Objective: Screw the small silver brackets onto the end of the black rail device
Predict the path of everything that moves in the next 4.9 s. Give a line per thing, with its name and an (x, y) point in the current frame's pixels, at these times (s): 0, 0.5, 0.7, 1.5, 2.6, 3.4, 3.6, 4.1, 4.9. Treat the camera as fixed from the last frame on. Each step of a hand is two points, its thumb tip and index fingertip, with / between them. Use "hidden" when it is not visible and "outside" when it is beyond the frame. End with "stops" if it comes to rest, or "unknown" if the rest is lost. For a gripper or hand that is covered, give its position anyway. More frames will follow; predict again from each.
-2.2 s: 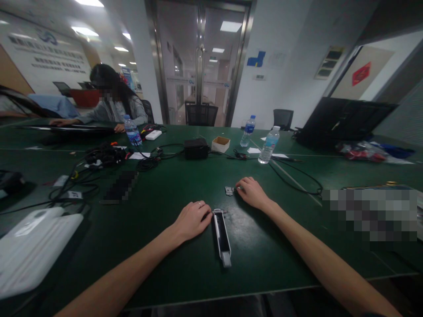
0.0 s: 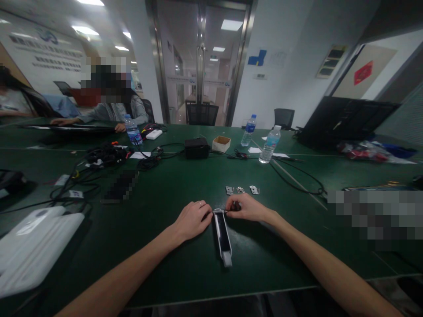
right hand: (228, 215)/(227, 212) (234, 199)/(234, 199) (243, 189)/(241, 190) (243, 191)/(240, 192) (239, 198)/(242, 198) (219, 213)/(219, 214) (217, 212)/(217, 213) (217, 213)/(219, 209) (229, 212)/(227, 212)

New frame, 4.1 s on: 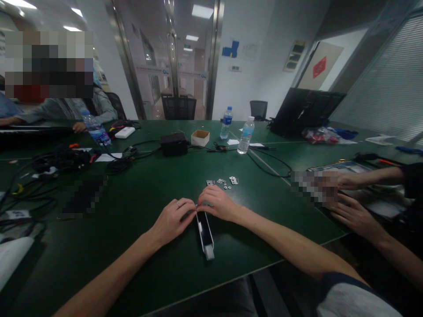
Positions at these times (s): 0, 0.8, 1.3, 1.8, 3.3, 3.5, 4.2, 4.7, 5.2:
right hand: (197, 210)/(199, 206) (209, 207)/(208, 207) (211, 209)/(210, 207) (210, 209)/(208, 207) (211, 210)/(209, 206) (213, 210)/(211, 208) (217, 197)/(216, 197) (223, 182)/(221, 180) (228, 181)/(225, 180)

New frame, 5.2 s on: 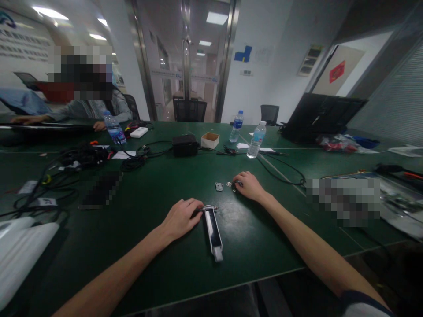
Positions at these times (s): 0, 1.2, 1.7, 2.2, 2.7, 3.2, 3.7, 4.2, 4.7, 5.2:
right hand: (237, 183)/(233, 182) (233, 188)/(235, 188) (216, 199)/(217, 199) (207, 210)/(207, 209) (211, 204)/(211, 204) (221, 206)/(220, 208) (218, 209)/(218, 210) stops

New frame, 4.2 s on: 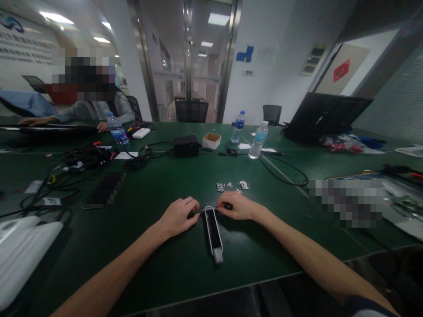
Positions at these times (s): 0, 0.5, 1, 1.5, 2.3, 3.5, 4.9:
small silver washer: hidden hidden hidden hidden (236, 192) (208, 209) hidden
left hand: (198, 215)/(198, 212) (198, 215)/(200, 212) (199, 214)/(204, 210) (201, 213)/(205, 209) (201, 215)/(204, 208) (204, 214)/(207, 211) (198, 213)/(199, 211)
right hand: (220, 210)/(219, 211) (220, 211)/(220, 211) (220, 210)/(220, 211) (218, 211)/(219, 211) (238, 192)/(238, 192) (208, 214)/(209, 211) (222, 210)/(220, 210)

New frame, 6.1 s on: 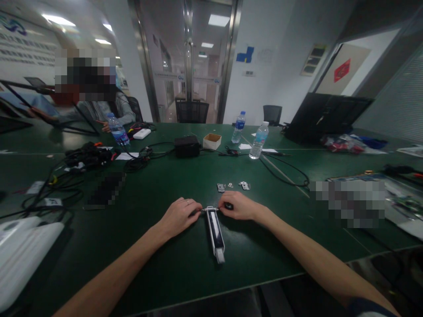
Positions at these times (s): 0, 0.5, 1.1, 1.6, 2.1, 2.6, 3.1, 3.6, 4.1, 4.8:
right hand: (223, 210)/(221, 211) (223, 210)/(221, 211) (223, 210)/(221, 211) (222, 211)/(221, 212) (222, 211)/(220, 212) (222, 211)/(221, 211) (223, 207)/(222, 208) (233, 187)/(233, 187) (233, 189)/(234, 190) (232, 189)/(230, 187)

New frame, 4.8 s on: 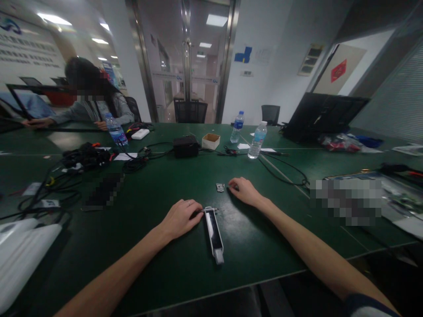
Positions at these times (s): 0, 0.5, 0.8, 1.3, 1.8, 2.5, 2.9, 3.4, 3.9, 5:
small silver nut: hidden hidden (232, 189) (233, 190) (233, 193) (224, 196) (211, 206) (207, 210) stops
right hand: (231, 189)/(229, 187) (233, 186)/(231, 187) (234, 189)/(231, 188) (235, 191)/(232, 190) (235, 194)/(234, 193) (226, 195)/(225, 195) (213, 206)/(213, 208) (209, 213)/(206, 215) (208, 215)/(207, 216) (209, 211)/(209, 211)

